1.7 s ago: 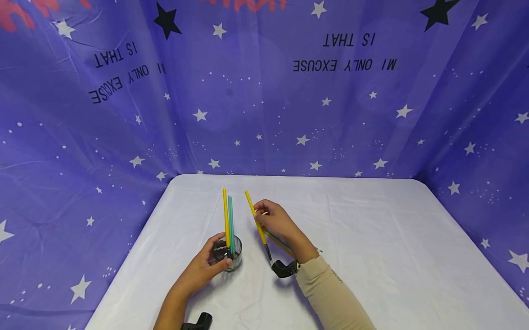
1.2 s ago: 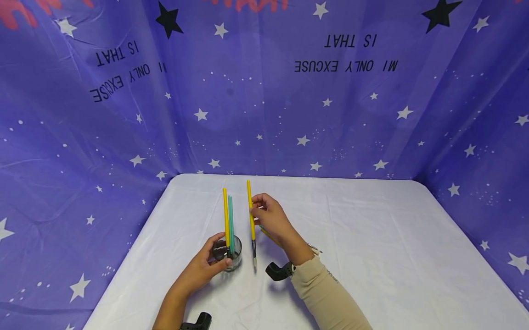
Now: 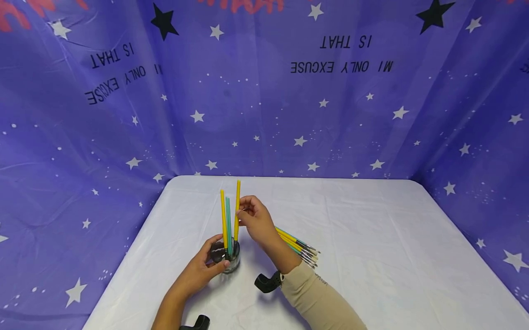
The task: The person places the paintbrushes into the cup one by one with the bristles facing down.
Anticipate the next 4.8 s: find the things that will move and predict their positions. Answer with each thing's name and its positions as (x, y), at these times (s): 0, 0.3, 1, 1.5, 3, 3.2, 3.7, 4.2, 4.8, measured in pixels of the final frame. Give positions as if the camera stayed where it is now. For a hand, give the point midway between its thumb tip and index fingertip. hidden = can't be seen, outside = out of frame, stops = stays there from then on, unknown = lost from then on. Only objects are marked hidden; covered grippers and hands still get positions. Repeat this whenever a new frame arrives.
right hand: (237, 207) (233, 214) (241, 223) (265, 217) (283, 230) stops

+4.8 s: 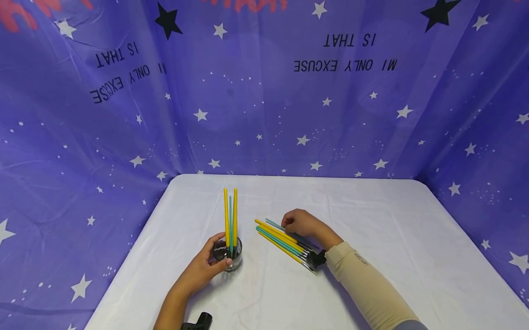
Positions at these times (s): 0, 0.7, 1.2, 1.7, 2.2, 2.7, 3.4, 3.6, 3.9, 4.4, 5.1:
thin teal paintbrush: (290, 233) (290, 233) (289, 228) (279, 225) (266, 226) (253, 215) (244, 210) (241, 218) (240, 224) (240, 229) (240, 229)
right hand: (284, 231) (285, 231) (284, 227) (275, 222) (261, 215) (252, 204) (244, 201) (242, 207) (240, 216) (244, 221) (269, 221)

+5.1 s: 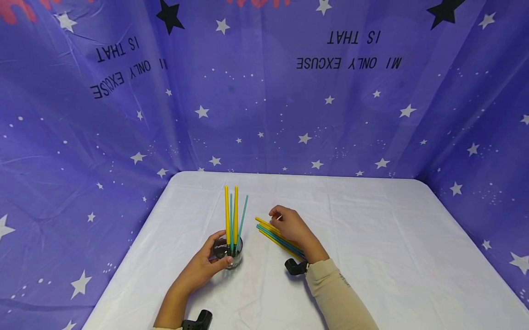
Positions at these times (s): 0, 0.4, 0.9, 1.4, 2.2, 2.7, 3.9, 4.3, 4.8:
thick yellow paintbrush: (285, 235) (285, 235) (286, 234) (286, 234) (281, 226) (274, 223) (255, 211) (254, 207) (249, 209)
right hand: (270, 220) (276, 225) (276, 231) (276, 231) (273, 218) (268, 212) (257, 198) (256, 195) (251, 199)

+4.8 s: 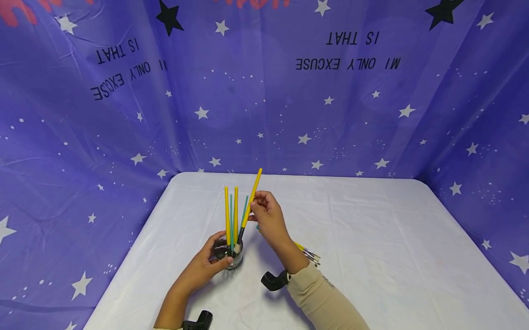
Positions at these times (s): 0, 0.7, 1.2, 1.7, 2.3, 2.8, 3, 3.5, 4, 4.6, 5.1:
thick yellow paintbrush: (249, 210) (243, 219) (239, 225) stops
right hand: (251, 200) (244, 211) (241, 221) (250, 223) (267, 221) (274, 228) (276, 231) stops

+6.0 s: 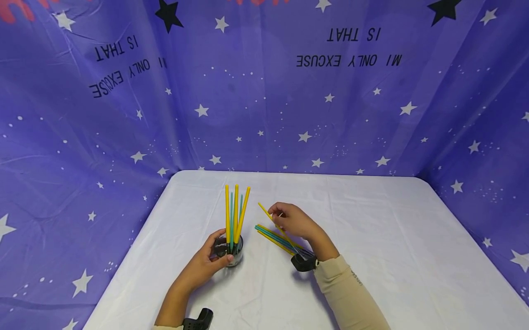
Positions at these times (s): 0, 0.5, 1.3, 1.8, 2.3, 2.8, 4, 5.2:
thin yellow paintbrush: (282, 231) (269, 232) (260, 207) (250, 213) (243, 223) stops
right hand: (270, 219) (263, 215) (264, 192) (256, 197) (246, 210) (251, 221) (274, 233) (275, 234)

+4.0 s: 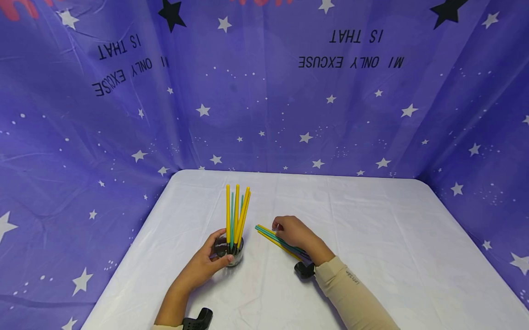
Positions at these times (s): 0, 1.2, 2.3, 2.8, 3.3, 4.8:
medium yellow paintbrush: (284, 242) (285, 241) (286, 234) (283, 232) (273, 225) (245, 222)
right hand: (275, 233) (276, 235) (275, 228) (272, 219) (271, 209) (249, 211)

